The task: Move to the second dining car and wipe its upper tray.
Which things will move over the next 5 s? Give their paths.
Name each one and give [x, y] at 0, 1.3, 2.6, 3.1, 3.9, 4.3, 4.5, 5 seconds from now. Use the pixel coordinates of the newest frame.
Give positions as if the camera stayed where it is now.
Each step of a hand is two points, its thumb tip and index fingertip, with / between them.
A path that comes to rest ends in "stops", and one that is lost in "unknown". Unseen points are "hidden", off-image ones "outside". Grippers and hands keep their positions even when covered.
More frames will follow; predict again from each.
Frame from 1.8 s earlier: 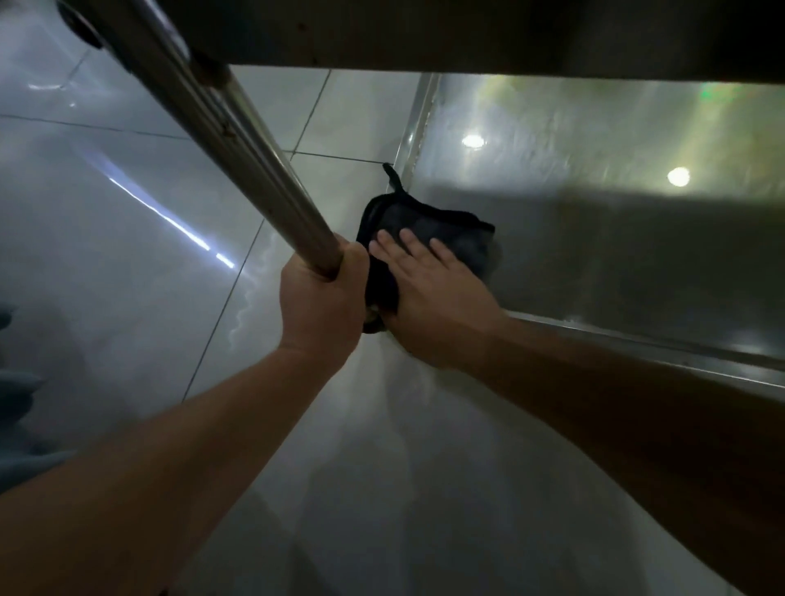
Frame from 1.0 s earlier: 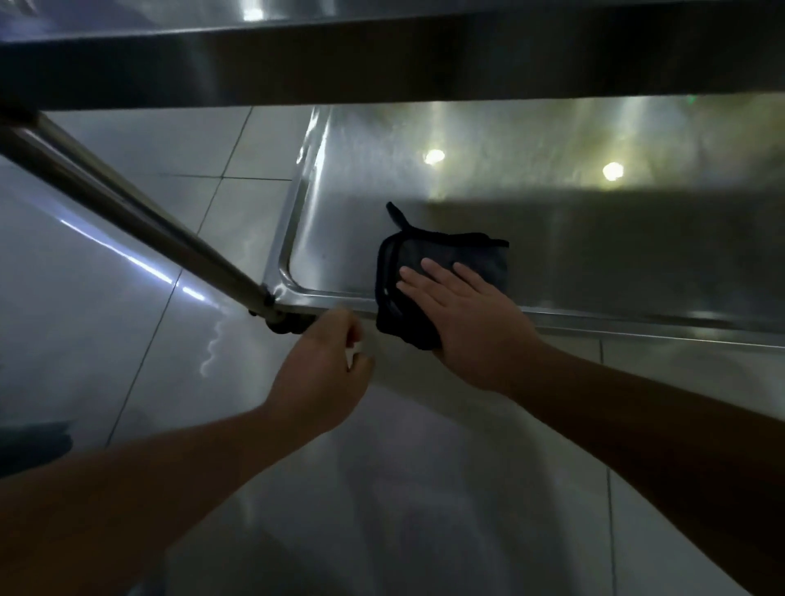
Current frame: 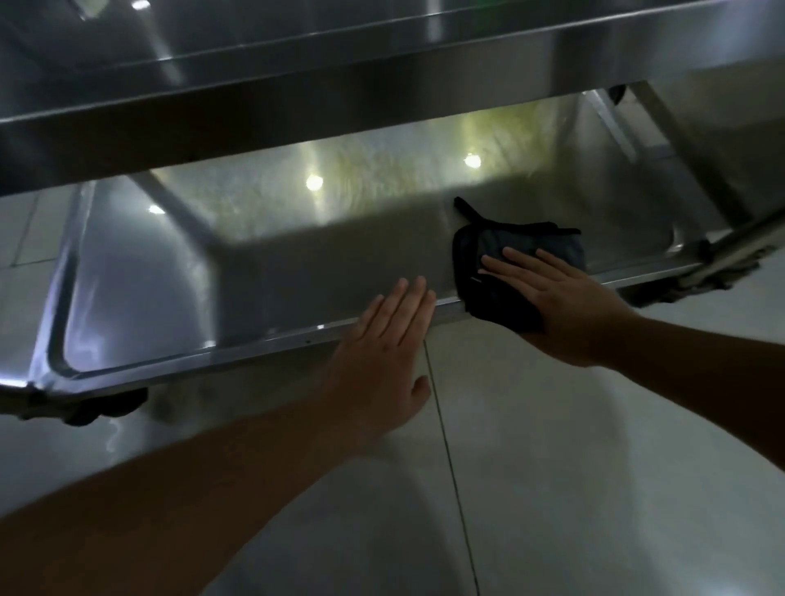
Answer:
dark cleaning rag: [513, 267] [612, 220] [464, 194] [506, 186] [415, 199] [190, 231] [355, 207] [178, 238]
left hand: [424, 377]/[426, 292] [481, 374]/[488, 287] [494, 375]/[499, 285] [312, 413]/[306, 314] [268, 391]/[248, 306] [257, 393]/[236, 306] stops
right hand: [508, 323]/[489, 265] [574, 244]/[569, 198] [427, 217]/[427, 177] [453, 198]/[482, 168] [370, 214]/[399, 178] [170, 267]/[157, 225] [327, 233]/[340, 192] [151, 279]/[141, 239]

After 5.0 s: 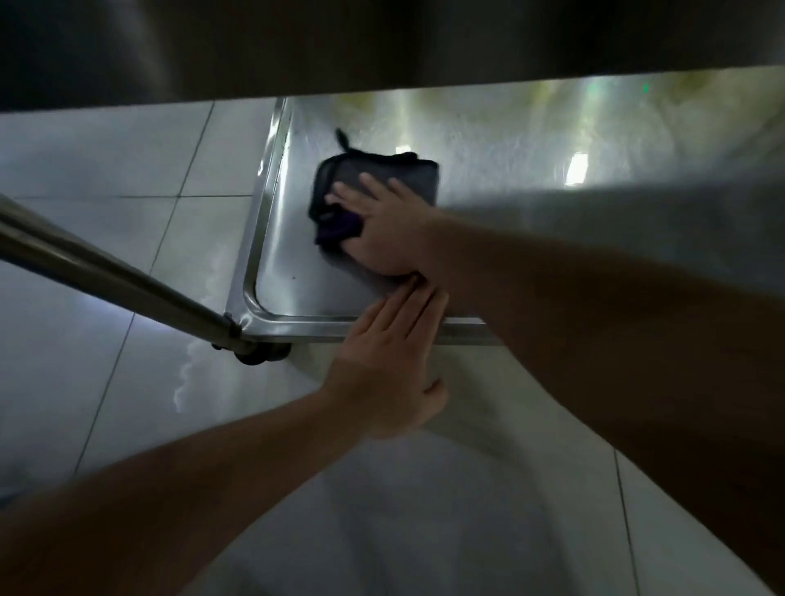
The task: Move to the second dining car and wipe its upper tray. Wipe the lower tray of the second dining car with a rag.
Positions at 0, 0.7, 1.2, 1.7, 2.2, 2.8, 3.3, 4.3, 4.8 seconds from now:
dark cleaning rag: [372, 197] [758, 232] [672, 265] outside outside outside [740, 319] hidden hidden
left hand: [446, 380]/[433, 287] [436, 381]/[432, 283] [455, 389]/[434, 291] [675, 397]/[691, 288] [680, 388]/[699, 292] [676, 390]/[703, 287] [646, 353]/[643, 260] unknown
right hand: [342, 237]/[331, 192] [701, 263]/[703, 212] [631, 305]/[624, 240] [773, 298]/outside outside outside [752, 354]/[709, 311] unknown

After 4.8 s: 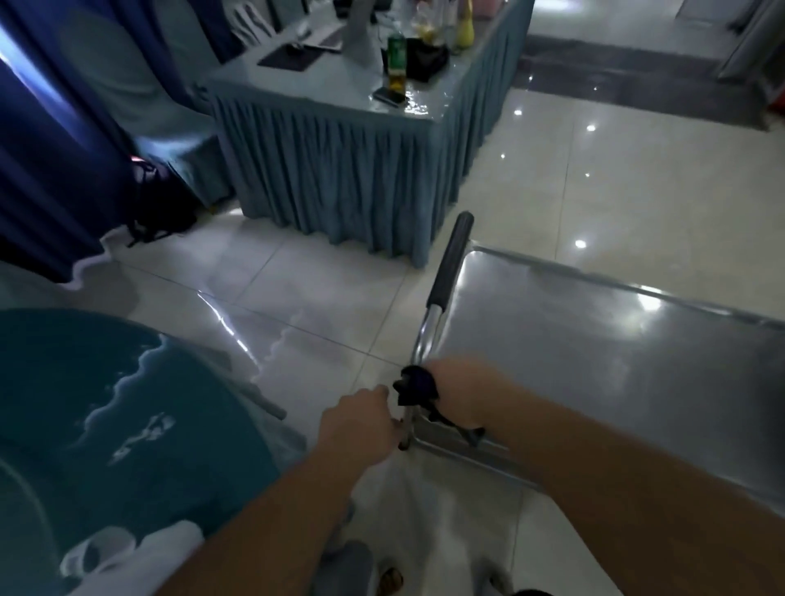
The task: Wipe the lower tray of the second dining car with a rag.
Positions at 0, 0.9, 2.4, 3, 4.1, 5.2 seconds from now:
dark cleaning rag: [421, 391] [421, 202] [435, 129] [533, 119] [718, 191] [646, 275]
left hand: [395, 417]/[386, 397] [390, 233]/[383, 216] [396, 116]/[397, 119] [503, 97]/[511, 100] [714, 153]/[727, 166] [676, 268]/[673, 286]
right hand: [435, 394]/[432, 386] [426, 205]/[429, 203] [442, 134]/[441, 132] [531, 126]/[537, 122] [710, 190]/[717, 197] [636, 270]/[638, 271]

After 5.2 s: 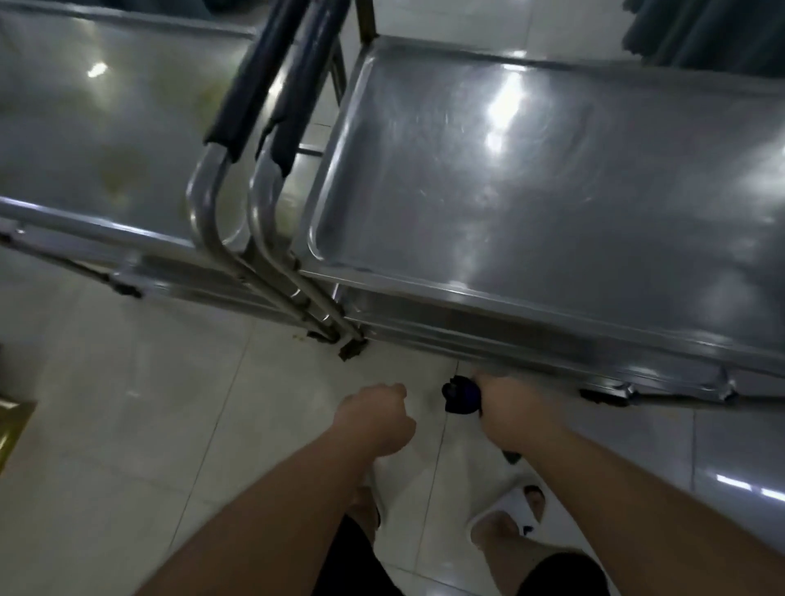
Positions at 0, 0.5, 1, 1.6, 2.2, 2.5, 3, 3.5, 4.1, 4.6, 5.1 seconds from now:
dark cleaning rag: [465, 397] [441, 374] [438, 336] [419, 310] [376, 311] [384, 323] [391, 290] [404, 254] [392, 328] [382, 309] [407, 332]
left hand: [404, 419]/[400, 394] [404, 374]/[405, 357] [410, 342]/[412, 332] [396, 346]/[395, 332] [363, 343]/[355, 343] [368, 326]/[366, 324] [361, 321]/[361, 328] [363, 322]/[360, 325] [362, 322]/[360, 323] [362, 322]/[362, 329] [359, 335]/[346, 326]
right hand: [485, 406]/[478, 407] [453, 381]/[448, 373] [446, 343]/[447, 329] [425, 318]/[423, 312] [380, 317]/[375, 302] [374, 333]/[370, 316] [375, 302]/[377, 282] [386, 265]/[392, 248] [387, 345]/[379, 328] [366, 322]/[363, 303] [399, 350]/[393, 330]

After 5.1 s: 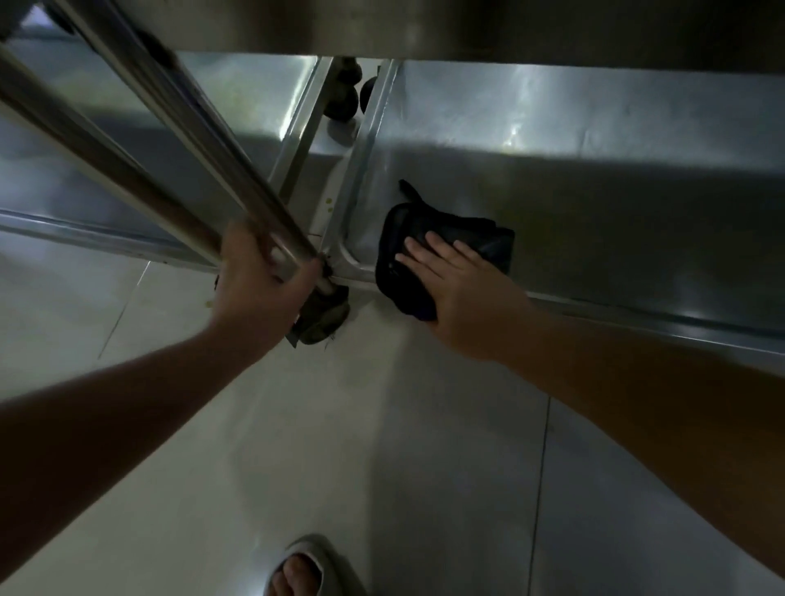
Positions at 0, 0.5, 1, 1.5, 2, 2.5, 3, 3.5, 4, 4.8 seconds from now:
dark cleaning rag: [442, 254] [571, 280] [725, 306] outside outside outside outside outside outside outside
left hand: [310, 259]/[274, 237] [444, 377]/[475, 321] [554, 394]/[619, 322] [704, 407]/[782, 330] [781, 429]/outside outside [783, 430]/outside [780, 425]/outside outside [578, 389]/[623, 306]
right hand: [422, 306]/[403, 253] [552, 333]/[534, 274] [707, 367]/[695, 298] outside outside outside outside outside outside [762, 227]/[779, 179]

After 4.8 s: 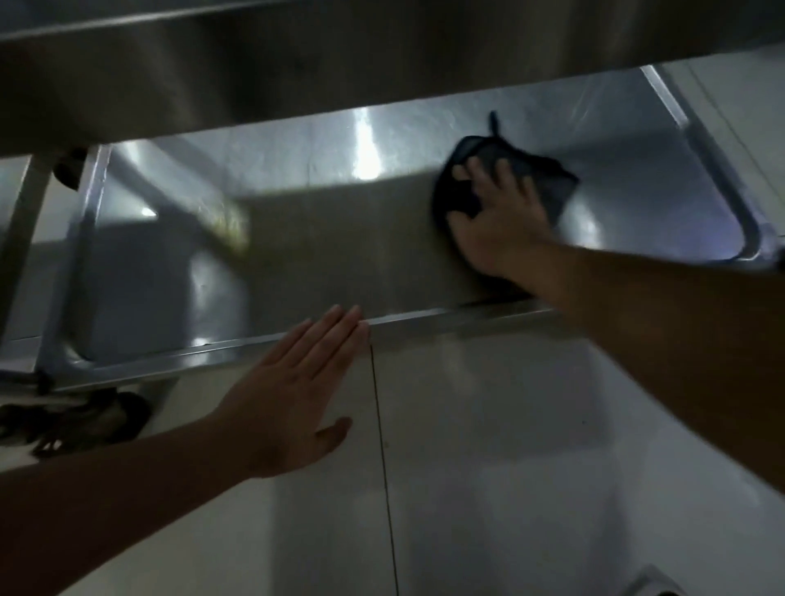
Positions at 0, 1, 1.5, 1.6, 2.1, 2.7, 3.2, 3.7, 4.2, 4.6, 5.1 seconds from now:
dark cleaning rag: [503, 190] [336, 201] [572, 180] [536, 177] [301, 228] [249, 194] [434, 187] [239, 243] [597, 201] [559, 197] [224, 267]
left hand: [350, 413]/[357, 321] [354, 394]/[355, 320] [278, 390]/[279, 316] [259, 398]/[262, 324] [248, 398]/[258, 326] [254, 404]/[248, 326] [249, 403]/[251, 327] [252, 406]/[249, 325] [240, 421]/[251, 332] [252, 431]/[261, 331] [181, 421]/[137, 334]
right hand: [451, 212]/[458, 167] [312, 242]/[295, 196] [525, 180]/[564, 156] [482, 175]/[520, 152] [283, 275]/[267, 227] [190, 222]/[212, 178] [397, 212]/[410, 169] [216, 282]/[195, 239] [555, 212]/[582, 186] [495, 200]/[531, 166] [181, 336]/[175, 270]

